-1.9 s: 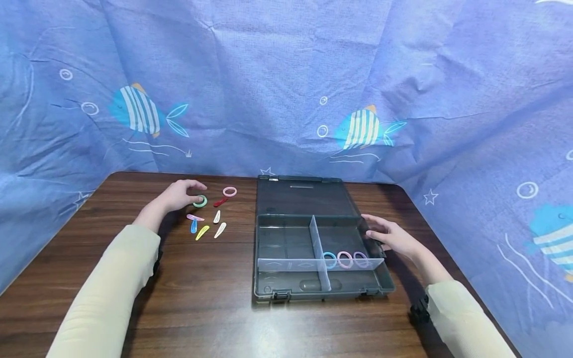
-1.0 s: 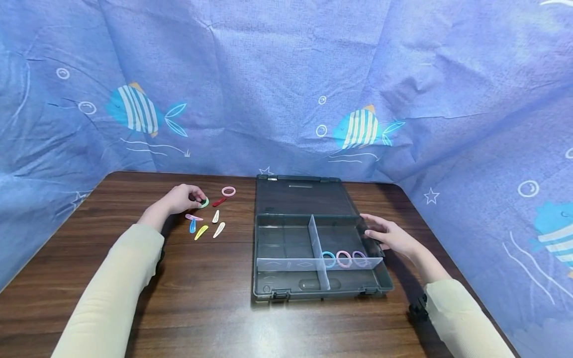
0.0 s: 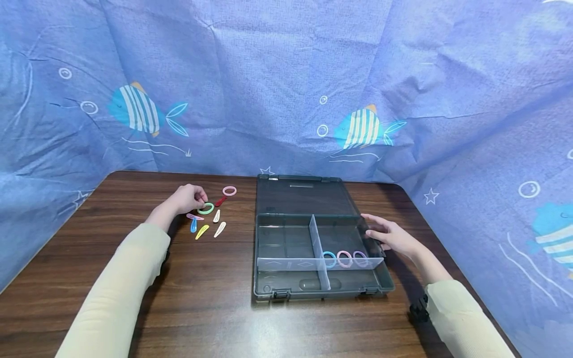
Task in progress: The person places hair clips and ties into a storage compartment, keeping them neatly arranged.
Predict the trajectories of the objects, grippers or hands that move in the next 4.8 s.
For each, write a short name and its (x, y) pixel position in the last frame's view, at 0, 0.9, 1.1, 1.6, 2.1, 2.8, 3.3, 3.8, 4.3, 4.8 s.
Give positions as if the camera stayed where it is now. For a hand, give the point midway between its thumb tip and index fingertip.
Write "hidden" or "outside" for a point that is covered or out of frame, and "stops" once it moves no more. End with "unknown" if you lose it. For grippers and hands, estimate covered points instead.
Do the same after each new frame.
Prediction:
green hair tie: (206, 208) (210, 202) (214, 199) (225, 193) (241, 188) (271, 187) (294, 189) (318, 202) (332, 218) (331, 233)
left hand: (202, 205) (210, 196) (213, 193) (224, 187) (241, 182) (272, 180) (297, 183) (322, 196) (339, 214) (340, 231)

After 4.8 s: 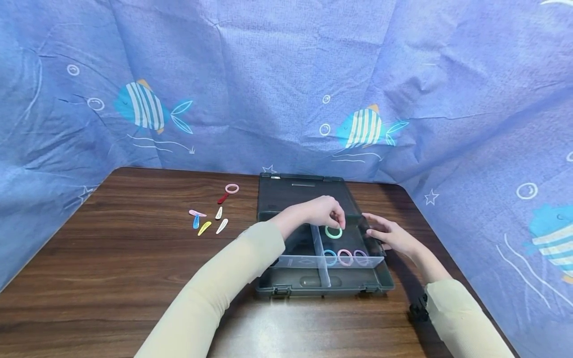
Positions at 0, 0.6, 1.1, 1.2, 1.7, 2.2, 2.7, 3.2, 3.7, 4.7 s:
green hair tie: (333, 231) (328, 240) stops
left hand: (342, 229) (336, 241) (337, 240) (338, 239) (339, 233) (334, 230) (313, 222) (284, 206) (255, 190) (230, 188)

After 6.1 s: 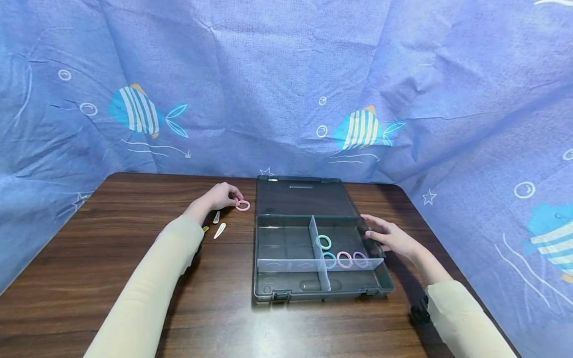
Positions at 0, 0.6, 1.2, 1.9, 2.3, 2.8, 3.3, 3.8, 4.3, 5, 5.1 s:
pink hair tie: (243, 206) (237, 208) (241, 206) (250, 199) (257, 193) (275, 187) (296, 189) (318, 197) (334, 213) (336, 228) (336, 230)
left hand: (239, 203) (238, 207) (241, 202) (248, 195) (256, 188) (274, 181) (296, 182) (321, 191) (337, 207) (340, 222) (342, 224)

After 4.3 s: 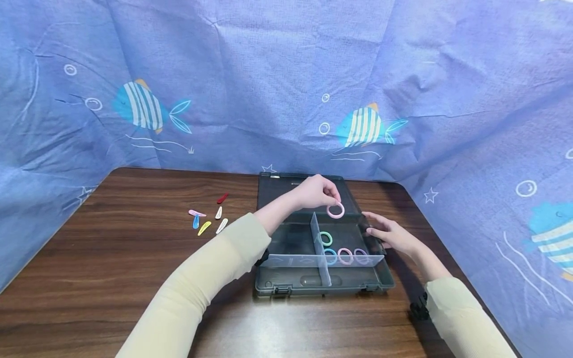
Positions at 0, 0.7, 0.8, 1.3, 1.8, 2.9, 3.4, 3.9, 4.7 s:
pink hair tie: (336, 210) (337, 225) (337, 227) (343, 235) (343, 238) stops
left hand: (339, 204) (342, 219) (343, 221) (350, 231) (350, 235) (352, 232) (347, 232) (342, 238) (297, 240)

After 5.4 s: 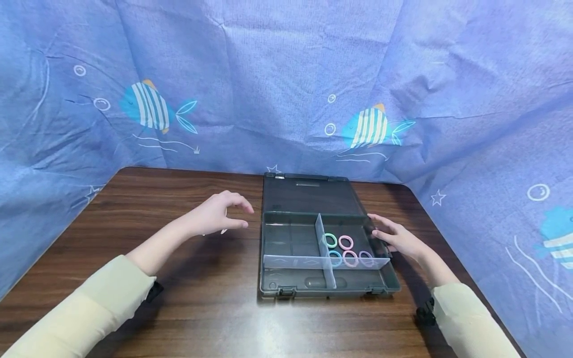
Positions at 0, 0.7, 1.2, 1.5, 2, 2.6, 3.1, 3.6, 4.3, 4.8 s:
white hair clip: (224, 231) (224, 231) (227, 225) (227, 226) (226, 227) (230, 221) (237, 217) (247, 215) (268, 217) (284, 223)
left hand: (249, 221) (229, 220) (227, 225) (227, 227) (228, 224) (236, 219) (245, 215) (255, 214) (276, 216) (291, 223)

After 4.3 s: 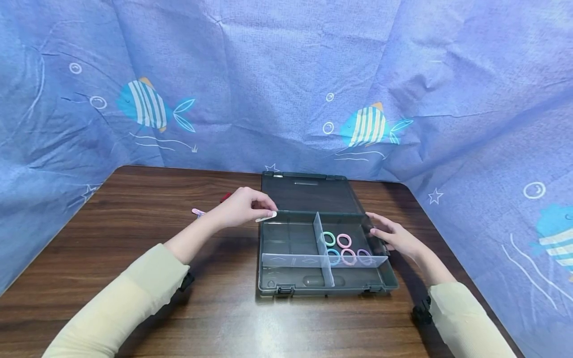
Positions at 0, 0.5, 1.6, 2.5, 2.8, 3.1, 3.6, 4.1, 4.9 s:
white hair clip: (267, 216) (282, 222) (306, 244) (306, 254) stops
left hand: (274, 215) (289, 222) (312, 246) (310, 254) (309, 253) (305, 249) (293, 240) (273, 235) (225, 225)

